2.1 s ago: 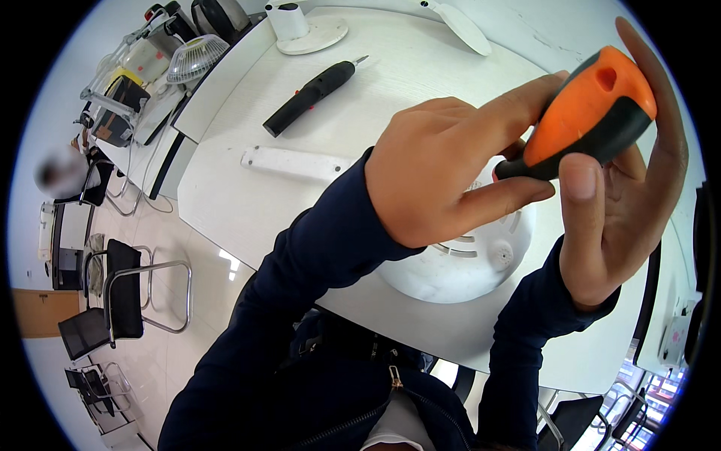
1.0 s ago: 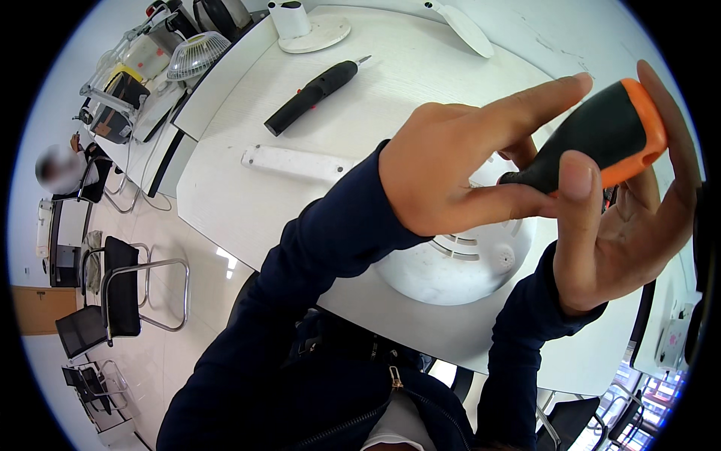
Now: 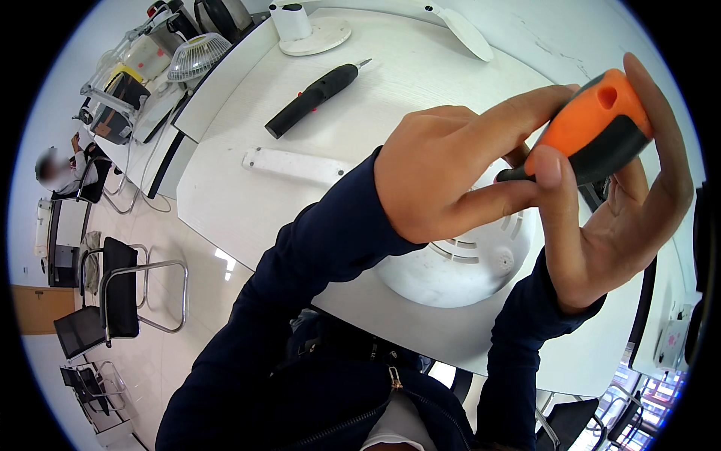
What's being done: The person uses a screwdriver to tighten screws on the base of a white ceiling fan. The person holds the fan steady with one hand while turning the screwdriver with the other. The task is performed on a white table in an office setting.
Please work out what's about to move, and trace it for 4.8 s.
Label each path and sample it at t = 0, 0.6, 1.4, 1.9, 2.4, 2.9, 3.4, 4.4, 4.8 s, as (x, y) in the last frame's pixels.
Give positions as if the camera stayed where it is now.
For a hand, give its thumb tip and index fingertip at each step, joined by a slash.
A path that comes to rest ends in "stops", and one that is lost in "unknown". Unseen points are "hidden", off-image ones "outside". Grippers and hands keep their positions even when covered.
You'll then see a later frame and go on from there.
orange and black screwdriver: (580, 133) (639, 305) (503, 399) (616, 325) (563, 251) (594, 231) (613, 250) (622, 258) (626, 247)
left hand: (534, 201)/(566, 98) (339, 400)/(387, 405) outside (420, 385)/(449, 367) (509, 243)/(508, 210) (522, 242)/(524, 215) (521, 240)/(537, 222) (521, 253)/(533, 236) (524, 240)/(536, 224)
right hand: (542, 157)/(642, 88) (622, 386)/(669, 346) outside unknown

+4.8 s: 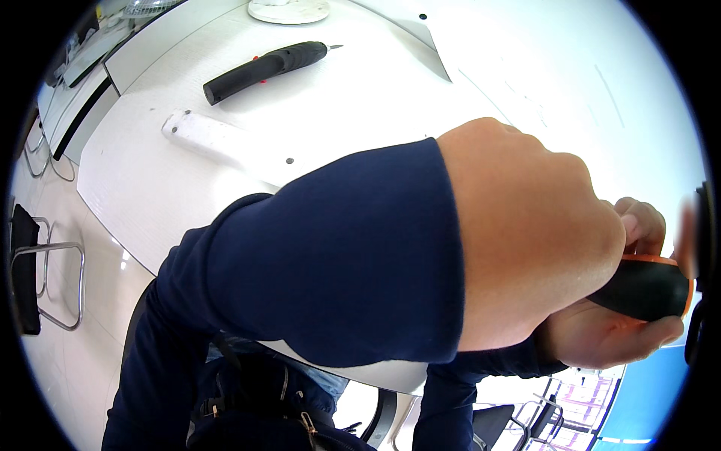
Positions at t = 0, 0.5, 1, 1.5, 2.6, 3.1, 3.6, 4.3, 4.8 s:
orange and black screwdriver: (636, 286) (631, 274) (640, 247) (649, 248) (664, 239) (660, 229) (649, 233) (632, 238) (643, 239)
left hand: (543, 275)/(548, 259) (552, 262)/(556, 240) (564, 242)/(574, 218) (577, 256)/(594, 203) (572, 242)/(576, 203) (567, 234)/(582, 202) (559, 247)/(563, 217) (564, 243)/(602, 222) (549, 241)/(581, 212)
right hand: (665, 334)/(670, 200) (663, 316)/(662, 212) (659, 294)/(684, 224) (628, 258)/(696, 208) (623, 264)/(697, 225) (620, 266)/(692, 233) (626, 257)/(691, 231) (622, 250)/(691, 226) (617, 244)/(691, 227)

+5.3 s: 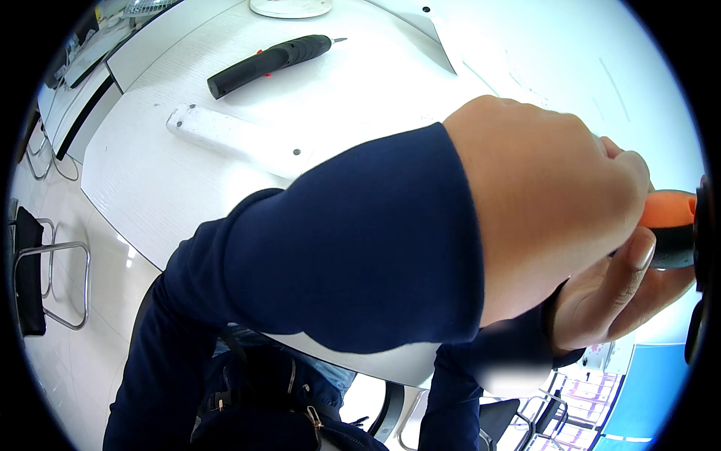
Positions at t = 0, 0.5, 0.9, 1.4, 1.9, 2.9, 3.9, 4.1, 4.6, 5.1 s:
orange and black screwdriver: (662, 229) (641, 244) (651, 222) (641, 220) (632, 213) (611, 193) (606, 192) (612, 198) (615, 196) (616, 202)
left hand: (574, 239)/(590, 192) (579, 238)/(598, 187) (564, 248)/(588, 196) (552, 235)/(576, 176) (558, 231)/(594, 185) (514, 240)/(605, 171) (503, 241)/(598, 173) (518, 245)/(601, 167) (524, 231)/(598, 175) (517, 227)/(576, 172)

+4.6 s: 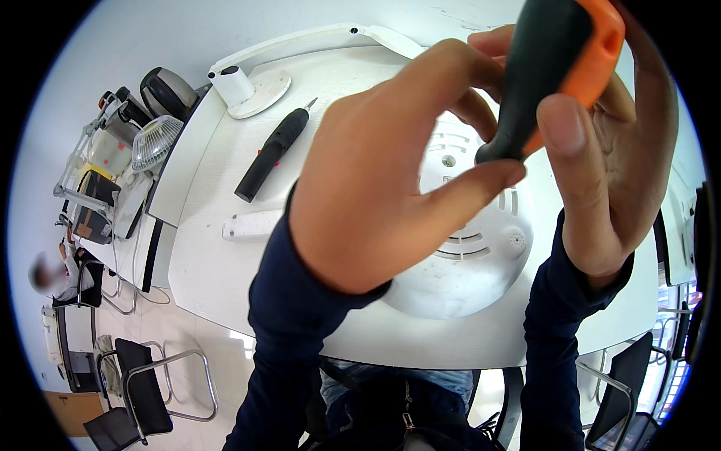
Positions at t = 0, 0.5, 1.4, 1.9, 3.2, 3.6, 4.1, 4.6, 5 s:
left hand: (482, 187)/(505, 80) (480, 185)/(488, 97) (471, 197)/(487, 107) (473, 201)/(487, 123) (473, 201)/(488, 121) (476, 201)/(487, 140) (472, 197)/(492, 133) (473, 198)/(493, 132) (502, 189)/(488, 141)
right hand: (536, 155)/(555, 28) (548, 153)/(567, 28) (564, 160)/(590, 27) (556, 161)/(581, 24) (570, 169)/(599, 23) (567, 170)/(598, 17) (569, 168)/(599, 14) (568, 167)/(599, 9) (567, 164)/(597, 0)

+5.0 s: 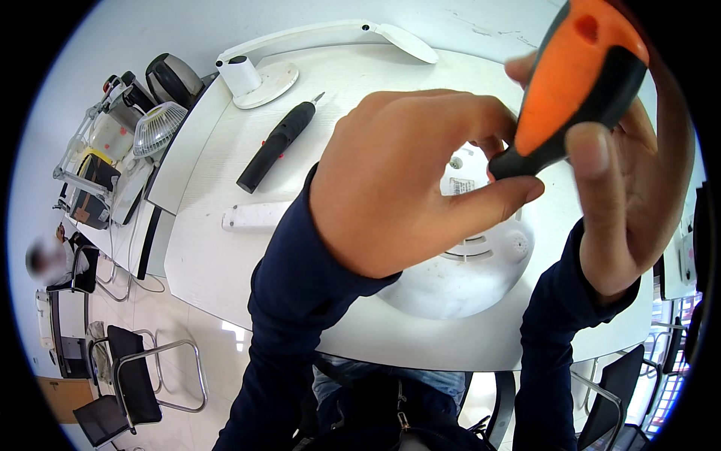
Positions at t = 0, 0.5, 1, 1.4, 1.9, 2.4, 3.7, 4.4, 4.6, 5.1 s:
orange and black screwdriver: (568, 92) (568, 91) (576, 104) (573, 106) (585, 114) (566, 94) (573, 101) (563, 91) (558, 86) (542, 72)
left hand: (514, 193)/(503, 145) (482, 200)/(499, 142) (521, 204)/(497, 166) (517, 205)/(495, 163) (516, 201)/(502, 164) (516, 182)/(509, 137) (525, 190)/(498, 138) (516, 182)/(503, 110) (513, 183)/(508, 98) (508, 172)/(486, 91)

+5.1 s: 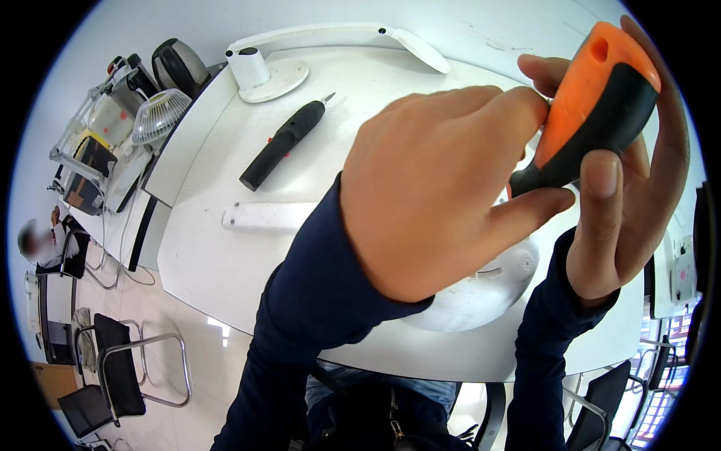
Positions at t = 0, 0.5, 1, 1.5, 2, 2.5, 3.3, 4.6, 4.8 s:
orange and black screwdriver: (585, 113) (583, 112) (590, 115) (589, 111) (598, 126) (602, 128) (603, 128) (594, 120) (583, 110)
left hand: (534, 198)/(529, 120) (537, 193)/(539, 127) (532, 195)/(536, 111) (542, 198)/(555, 92) (539, 202)/(551, 120) (538, 211)/(551, 131) (536, 206)/(539, 140) (537, 202)/(546, 92) (539, 199)/(548, 92)
right hand: (620, 215)/(620, 35) (601, 207)/(628, 42) (584, 198)/(634, 48) (568, 186)/(638, 51) unknown

